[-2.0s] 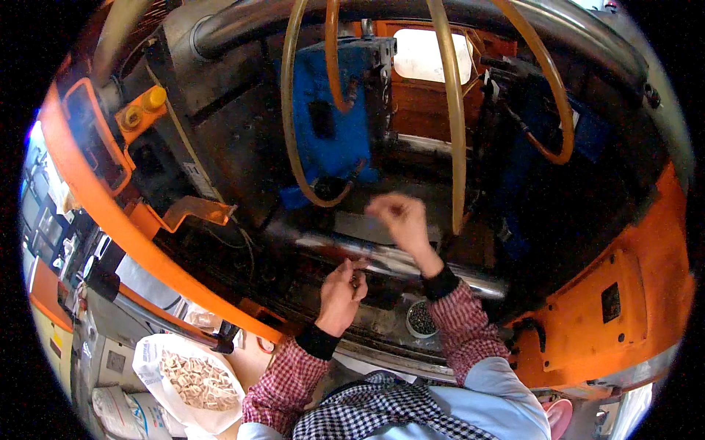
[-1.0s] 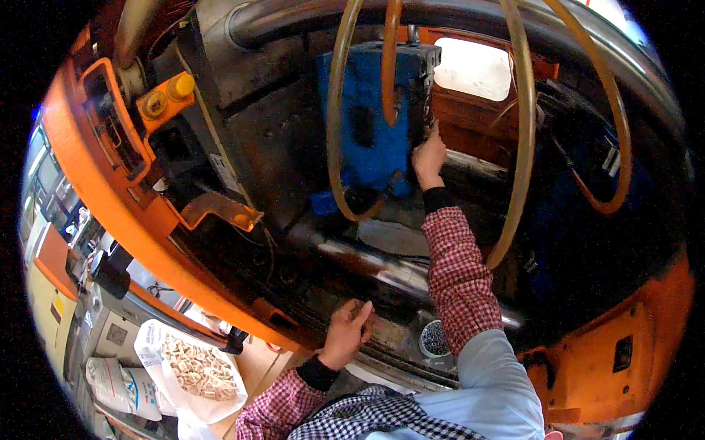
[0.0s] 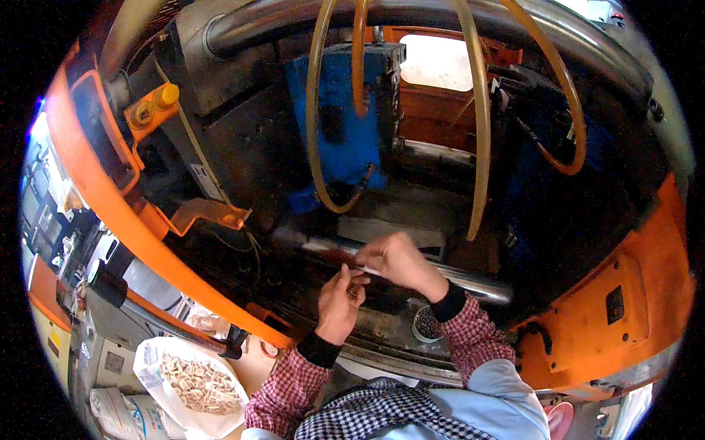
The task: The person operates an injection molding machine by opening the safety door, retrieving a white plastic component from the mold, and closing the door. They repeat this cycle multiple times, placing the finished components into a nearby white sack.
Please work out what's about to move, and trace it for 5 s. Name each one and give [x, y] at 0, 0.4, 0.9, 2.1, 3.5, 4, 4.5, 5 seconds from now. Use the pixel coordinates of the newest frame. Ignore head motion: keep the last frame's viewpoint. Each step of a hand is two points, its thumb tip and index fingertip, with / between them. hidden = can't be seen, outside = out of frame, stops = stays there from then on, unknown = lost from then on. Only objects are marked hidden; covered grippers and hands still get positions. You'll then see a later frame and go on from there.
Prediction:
orange sliding safety door: [126, 240] [126, 240] [126, 240] [126, 240] [118, 199] [293, 262] [378, 287] [393, 270]
left hand: [346, 268]/[356, 271] [359, 295]/[369, 292] [349, 300]/[359, 297] [347, 295]/[367, 301] [216, 320]/[220, 326] [370, 405]/[364, 397] [527, 434]/[530, 414] [576, 419]/[588, 390]
right hand: [364, 261]/[361, 257] [403, 105]/[406, 105] [394, 119]/[396, 106] [403, 103]/[406, 102] [399, 218]/[392, 205] [446, 375]/[437, 370] [444, 397]/[446, 390] [403, 385]/[403, 378]

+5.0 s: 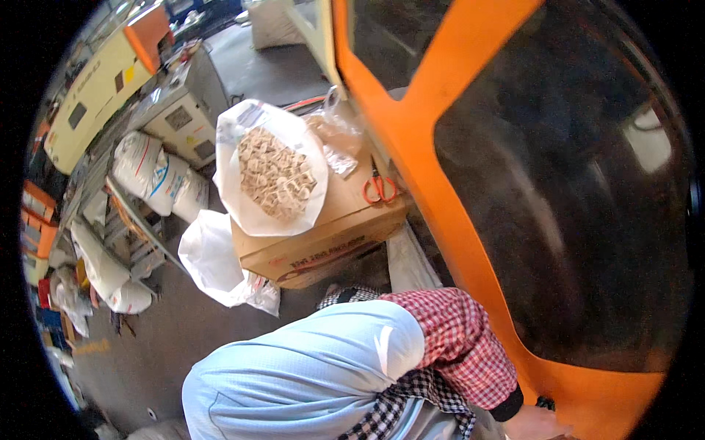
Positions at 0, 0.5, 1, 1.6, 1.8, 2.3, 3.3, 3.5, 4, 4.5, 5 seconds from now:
orange sliding safety door: [540, 220] [500, 151] stops
white plastic runner with round parts: hidden hidden [300, 195] [268, 205] [268, 203] [257, 197] [287, 204] [272, 193] [269, 197] [275, 209] [266, 197]
left hand: outside [363, 218]/[364, 212] [294, 182]/[302, 186] [267, 213]/[273, 214] [266, 214]/[273, 215] [260, 210]/[263, 211] [262, 215]/[260, 206] [260, 213]/[262, 209] [259, 212]/[262, 213] [259, 207]/[276, 218] [267, 214]/[273, 210]
right hand: [445, 316]/[449, 310] [386, 291]/[391, 288] [332, 237]/[336, 228] [292, 230]/[294, 226] [286, 221]/[285, 207] [303, 190]/[315, 193] [290, 207]/[300, 211] [279, 168]/[280, 160] [274, 184]/[276, 181] [285, 207]/[280, 201] [287, 223]/[281, 216]

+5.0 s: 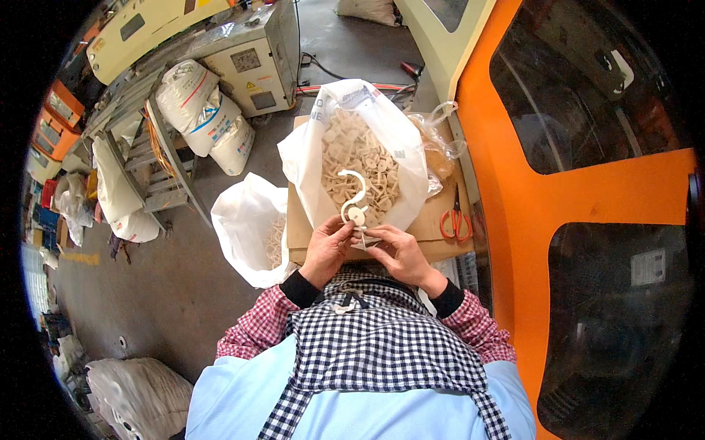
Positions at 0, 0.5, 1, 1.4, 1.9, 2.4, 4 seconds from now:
white plastic runner with round parts: [355, 203] [354, 204] [356, 211] [356, 168] [358, 179] [345, 205] hidden
left hand: [348, 222]/[355, 218] [356, 223]/[358, 218] [350, 226]/[352, 219] [359, 183]/[359, 177] [348, 197]/[344, 192] [335, 217]/[337, 208] [239, 250]/[230, 243]
right hand: [373, 245]/[369, 234] [375, 242]/[375, 227] [379, 221]/[375, 236] [383, 176]/[376, 176] [375, 172]/[373, 175] [359, 222]/[358, 218] [385, 192]/[385, 195]

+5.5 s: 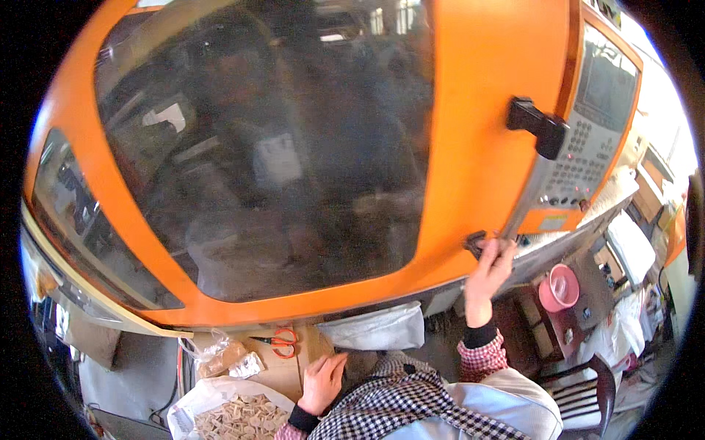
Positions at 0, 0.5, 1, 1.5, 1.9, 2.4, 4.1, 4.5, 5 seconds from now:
orange sliding safety door: [292, 159] [291, 161] [186, 259] [209, 254] [163, 221] stops
white plastic runner with round parts: hidden hidden hidden hidden hidden hidden [305, 105] [315, 101] [355, 331]
left hand: [342, 364]/[343, 358] [406, 330]/[407, 321] [399, 249]/[397, 240] [399, 249]/[399, 246] [398, 245]/[397, 240] [389, 239]/[394, 238] [354, 323]/[360, 319] [349, 323]/[356, 325] [353, 353]/[360, 354]
right hand: [493, 241]/[494, 239] [349, 311]/[354, 280] [264, 342]/[251, 312] [310, 332]/[287, 315] [400, 260]/[394, 256] [428, 247]/[426, 245] [320, 100]/[318, 105] [330, 97]/[334, 103] [357, 301]/[357, 298]

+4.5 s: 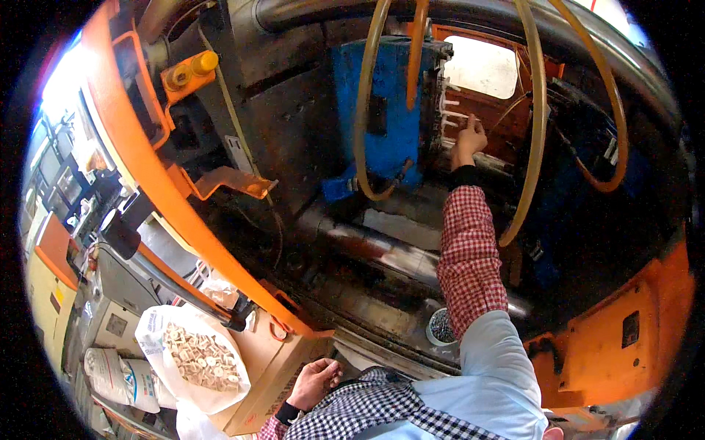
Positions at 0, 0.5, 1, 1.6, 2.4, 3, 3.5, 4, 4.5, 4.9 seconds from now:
white plastic runner with round parts: [451, 114] [323, 383] [211, 386] hidden hidden hidden hidden hidden hidden hidden
left hand: [334, 364]/[340, 368] [319, 385]/[325, 389] [265, 380]/[281, 387] [373, 327]/[376, 336] [361, 324]/[369, 324] [357, 326]/[365, 327] [357, 300]/[366, 311] [369, 271]/[374, 285] [363, 284]/[383, 294] [353, 295]/[372, 306]
right hand: [470, 117]/[473, 125] [346, 362]/[348, 359] [260, 382]/[257, 374] [391, 324]/[391, 317] [429, 142]/[434, 143] [429, 141]/[434, 141] [437, 155]/[438, 152] [381, 283]/[384, 276] [435, 145]/[439, 146] [435, 124]/[441, 126]

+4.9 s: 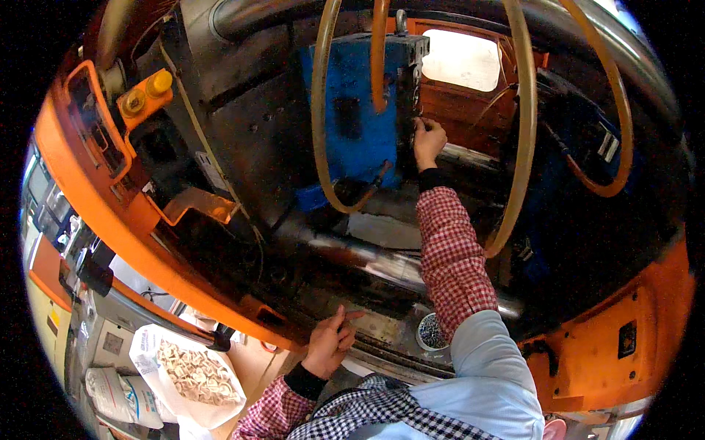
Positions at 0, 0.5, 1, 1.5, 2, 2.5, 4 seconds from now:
left hand: [340, 306]/[360, 315] [338, 317]/[349, 316] [337, 298]/[352, 295] [350, 297]/[360, 295] [350, 296]/[362, 292] [349, 303]/[365, 302] [351, 293]/[361, 305]
right hand: [421, 119]/[427, 121] [411, 129]/[412, 121] [352, 286]/[359, 278] [359, 319]/[359, 309] [363, 312]/[364, 305] [422, 173]/[422, 170] [360, 306]/[362, 295]

